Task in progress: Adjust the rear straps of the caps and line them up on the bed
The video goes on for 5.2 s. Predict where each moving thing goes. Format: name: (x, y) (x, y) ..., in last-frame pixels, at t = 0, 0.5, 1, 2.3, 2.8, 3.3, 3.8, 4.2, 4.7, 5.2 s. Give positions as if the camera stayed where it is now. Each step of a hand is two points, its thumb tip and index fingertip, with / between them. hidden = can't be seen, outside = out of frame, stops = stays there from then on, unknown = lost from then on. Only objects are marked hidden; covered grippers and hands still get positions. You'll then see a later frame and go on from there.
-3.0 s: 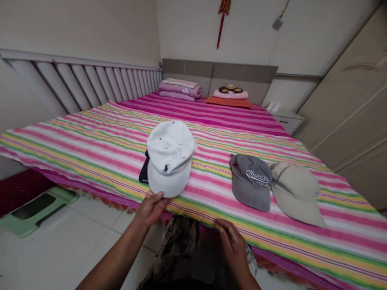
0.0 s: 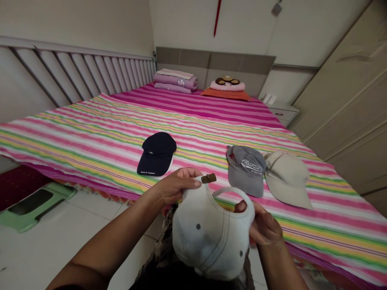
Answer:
white cap with polo logo: (211, 230) (215, 244) (213, 256) (207, 258) stops
left hand: (202, 184)/(203, 179) (218, 195)/(221, 187) (221, 212)/(220, 200) (207, 215)/(208, 202) (205, 211)/(206, 197) (208, 214)/(211, 200) (211, 216)/(214, 203) (215, 218)/(218, 203) (215, 217)/(220, 202) (214, 215)/(220, 200)
right hand: (266, 214)/(240, 211) (269, 220)/(257, 220) (277, 222)/(271, 228) (236, 209)/(236, 223) (230, 211)/(230, 224) (226, 213)/(230, 228) (225, 207)/(231, 224) stops

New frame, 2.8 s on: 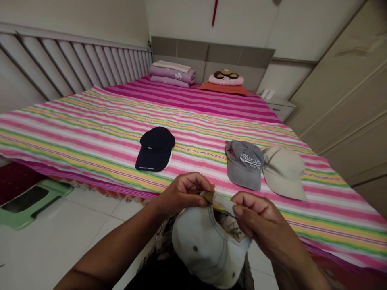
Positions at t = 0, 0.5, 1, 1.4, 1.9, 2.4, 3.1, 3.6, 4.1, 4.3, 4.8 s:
left hand: (208, 204)/(208, 191) (211, 208)/(212, 193) (213, 210)/(216, 196) (217, 211)/(221, 196) (218, 210)/(223, 195) (216, 208)/(222, 193) (218, 211)/(219, 196) (218, 212)/(219, 196) (215, 209)/(216, 194) (218, 213)/(219, 198) (221, 212)/(220, 197)
right hand: (232, 204)/(232, 216) (228, 206)/(232, 220) (228, 200)/(233, 217) (227, 200)/(232, 216) (230, 200)/(234, 215) (229, 200)/(234, 214) (228, 203)/(233, 218) (225, 202)/(227, 216) (223, 203)/(227, 215) (222, 204)/(227, 216) (223, 201)/(226, 214)

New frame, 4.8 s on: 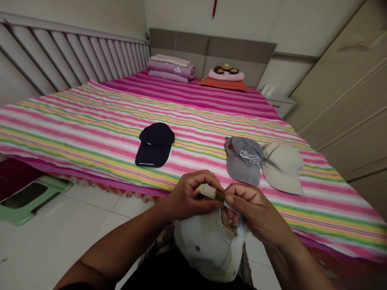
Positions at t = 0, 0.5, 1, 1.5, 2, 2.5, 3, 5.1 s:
white cap with polo logo: (209, 243) (209, 243) (214, 240) (208, 235) (209, 235) (209, 236) (209, 238) hidden
left hand: (222, 205)/(221, 191) (218, 190)/(212, 197) (208, 186)/(200, 192) (215, 187)/(214, 189) (214, 192)/(213, 195) (216, 195)/(211, 197) (216, 193)/(211, 199) unknown
right hand: (224, 195)/(227, 207) (216, 205)/(217, 192) (222, 201)/(222, 203) (222, 194)/(218, 194) (222, 194)/(219, 191) (221, 189)/(215, 195) (219, 198)/(219, 203) unknown

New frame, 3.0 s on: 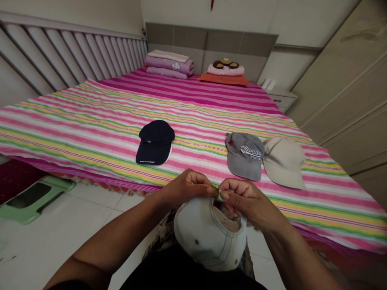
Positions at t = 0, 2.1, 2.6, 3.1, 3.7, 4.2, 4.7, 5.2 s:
white cap with polo logo: hidden hidden hidden (194, 190) (202, 185) (204, 178) (205, 158) (213, 138)

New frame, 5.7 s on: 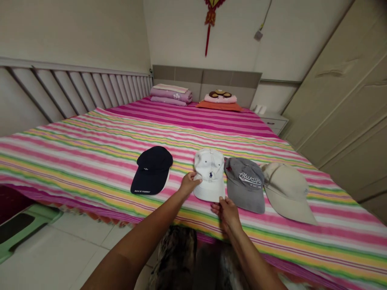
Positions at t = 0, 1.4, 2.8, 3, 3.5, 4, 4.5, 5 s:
dark navy cap: (152, 169) (152, 169) (205, 213) (206, 228) (206, 232) (209, 249) (208, 267) outside
left hand: (203, 180)/(198, 174) (145, 193)/(144, 196) (171, 235)/(180, 228) (166, 214)/(175, 214) (164, 224)/(172, 220) unknown
right hand: (217, 194)/(221, 197) (211, 211)/(211, 211) (227, 207)/(219, 203) (235, 216)/(223, 211) (241, 220)/(231, 213) (252, 231)/(237, 233) (258, 256)/(243, 254) (273, 264)/(265, 278)

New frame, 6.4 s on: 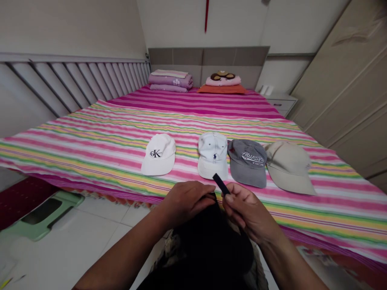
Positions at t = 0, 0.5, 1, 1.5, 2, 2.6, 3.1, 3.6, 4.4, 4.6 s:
dark navy cap: (212, 246) (211, 249) (210, 242) (209, 238) (209, 238) (210, 242) stops
left hand: (211, 204)/(218, 191) (217, 210)/(217, 195) (205, 188)/(207, 184) (203, 186)/(205, 181) (205, 192)/(206, 183) (209, 200)/(212, 188) (211, 201)/(214, 189) (210, 197)/(213, 187) (213, 201)/(215, 191) (215, 202)/(213, 192)
right hand: (224, 194)/(223, 197) (216, 193)/(219, 201) (226, 187)/(225, 203) (223, 194)/(228, 209) (221, 192)/(225, 209) (219, 195)/(224, 203) (218, 192)/(221, 201) (218, 189)/(222, 199) (223, 188)/(222, 197) (220, 195)/(223, 201)

